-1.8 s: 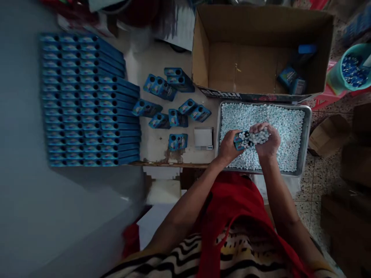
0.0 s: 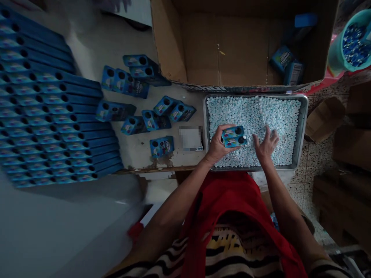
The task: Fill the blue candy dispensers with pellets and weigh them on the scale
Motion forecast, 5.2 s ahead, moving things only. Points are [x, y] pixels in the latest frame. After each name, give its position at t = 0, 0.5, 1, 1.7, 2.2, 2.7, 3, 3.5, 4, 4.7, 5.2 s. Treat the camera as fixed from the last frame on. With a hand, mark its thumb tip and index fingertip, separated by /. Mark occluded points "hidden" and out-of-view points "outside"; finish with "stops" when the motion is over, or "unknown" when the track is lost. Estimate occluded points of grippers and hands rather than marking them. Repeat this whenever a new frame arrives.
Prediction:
blue candy dispenser: [232, 132] [233, 132] [235, 132] [243, 139] [231, 133] [230, 124] [230, 127] [238, 129] [227, 129] [166, 135] [171, 126]
blue candy dispenser: [234, 141] [235, 141] [236, 141] [250, 147] [251, 144] stops
left hand: [243, 148]/[232, 128] [238, 145]/[232, 127] [243, 144]/[235, 128] [244, 150]/[248, 135] [228, 135]/[235, 129] [235, 130]/[232, 121] [236, 132]/[230, 121] [241, 135]/[238, 125] [233, 135]/[227, 125] [171, 137]/[154, 138] [174, 129]/[160, 124]
right hand: [256, 133]/[264, 128] [268, 119]/[261, 125] [261, 134]/[247, 145] [255, 136]/[251, 131] [255, 114]/[261, 107] [274, 102]/[265, 111] [277, 95]/[268, 102] [281, 99]/[269, 115] [280, 107]/[276, 123] [287, 135]/[286, 139] [248, 147]/[252, 140]

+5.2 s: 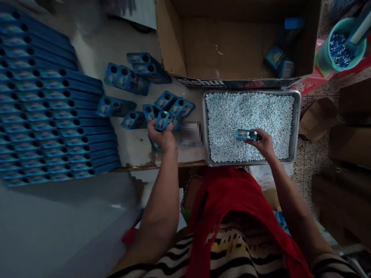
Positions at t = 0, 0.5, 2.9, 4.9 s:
blue candy dispenser: [166, 122] [159, 119] hidden [162, 120]
blue candy dispenser: [248, 135] [240, 120] [188, 112] [188, 112]
blue candy dispenser: [274, 58] [274, 58] outside [232, 121]
blue candy dispenser: [286, 69] [286, 69] [254, 51] [231, 131]
left hand: [170, 125]/[156, 120] [170, 124]/[156, 118] [222, 32]/[227, 32] [235, 139]/[227, 120]
right hand: [243, 138]/[247, 132] [236, 127]/[244, 120] [242, 66]/[265, 29] [264, 116]/[255, 115]

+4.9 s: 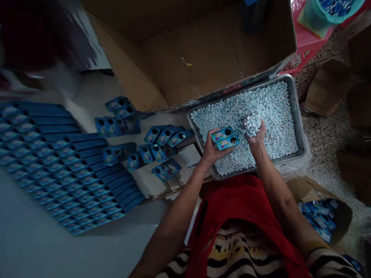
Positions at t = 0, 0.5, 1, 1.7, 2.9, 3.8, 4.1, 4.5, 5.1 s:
blue candy dispenser: [222, 135] [226, 136] [225, 139] [214, 135] [215, 131] [222, 115] [220, 141] [230, 143] [225, 143]
blue candy dispenser: [227, 143] [228, 146] [230, 147] [217, 142] [218, 142] [238, 118] stops
left hand: [233, 151]/[220, 132] [232, 150]/[222, 134] [232, 148]/[226, 133] [223, 146]/[209, 133] [228, 142]/[211, 128] [229, 118]/[217, 113] [229, 144]/[220, 138] [239, 146]/[229, 139] [229, 147]/[222, 140]
right hand: [258, 114]/[249, 116] [260, 123]/[249, 129] [240, 136]/[227, 144] [235, 107]/[243, 99] [242, 143]/[226, 133] [244, 130]/[250, 126] [264, 121]/[257, 126] [255, 127]/[246, 130] [264, 125]/[263, 128]

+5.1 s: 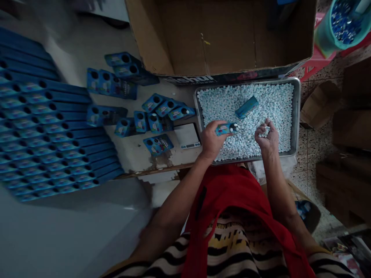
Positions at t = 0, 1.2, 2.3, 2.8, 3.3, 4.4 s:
blue candy dispenser: [227, 129] [224, 130] [220, 132] [83, 168] [133, 148] [133, 148]
blue candy dispenser: [247, 107] [247, 107] [247, 107] [247, 107] [238, 112] [223, 122]
left hand: [231, 132]/[226, 124] [231, 132]/[224, 126] [226, 136]/[221, 128] [92, 157]/[75, 173] unknown
right hand: [267, 120]/[267, 121] [260, 114]/[262, 119] [254, 129]/[259, 130] [262, 110]/[267, 100] [247, 116]/[246, 115] [259, 102]/[252, 108]

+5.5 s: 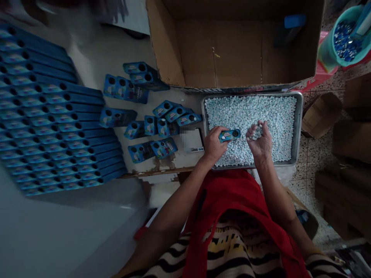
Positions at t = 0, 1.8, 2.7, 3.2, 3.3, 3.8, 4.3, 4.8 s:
blue candy dispenser: [230, 135] [140, 101] [146, 106] stops
blue candy dispenser: [293, 25] [291, 20] [207, 113] [225, 118] [230, 121] [241, 126] [239, 129] [238, 130]
left hand: [229, 139]/[229, 133] [137, 98]/[137, 94] [208, 114]/[201, 112] [226, 114]/[222, 113] [230, 116]/[228, 116] [246, 131]/[239, 122] [241, 132]/[241, 125] [238, 135]/[237, 126]
right hand: [265, 119]/[258, 125] [290, 19]/[291, 24] [257, 116]/[253, 114] [232, 114]/[231, 112] [238, 115]/[238, 114] [277, 117]/[272, 122] [277, 114]/[267, 120] [279, 116]/[262, 124]

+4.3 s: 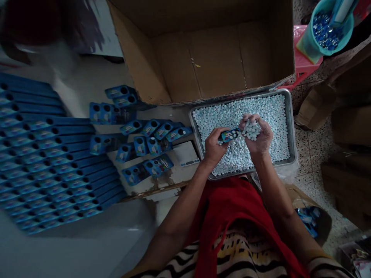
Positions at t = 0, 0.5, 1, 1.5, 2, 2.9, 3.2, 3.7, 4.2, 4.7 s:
blue candy dispenser: [230, 135] [229, 136] [230, 136] [219, 137] [218, 138] [214, 135] [219, 138] [219, 138] [214, 142] [218, 145]
left hand: [232, 138]/[230, 131] [229, 141]/[227, 132] [231, 141]/[228, 133] [219, 141]/[216, 133] [220, 144]/[218, 134] [219, 140]/[213, 133] [221, 142]/[218, 135] [221, 142]/[220, 135] [220, 145]/[213, 139] [219, 151]/[216, 142]
right hand: [260, 116]/[253, 123] [263, 119]/[248, 128] [258, 122]/[241, 130] [239, 136]/[249, 128] [245, 114]/[238, 126] [252, 123]/[254, 126] [226, 136]/[226, 137] [223, 140]/[214, 138] [235, 143]/[236, 132] [227, 148]/[216, 141]

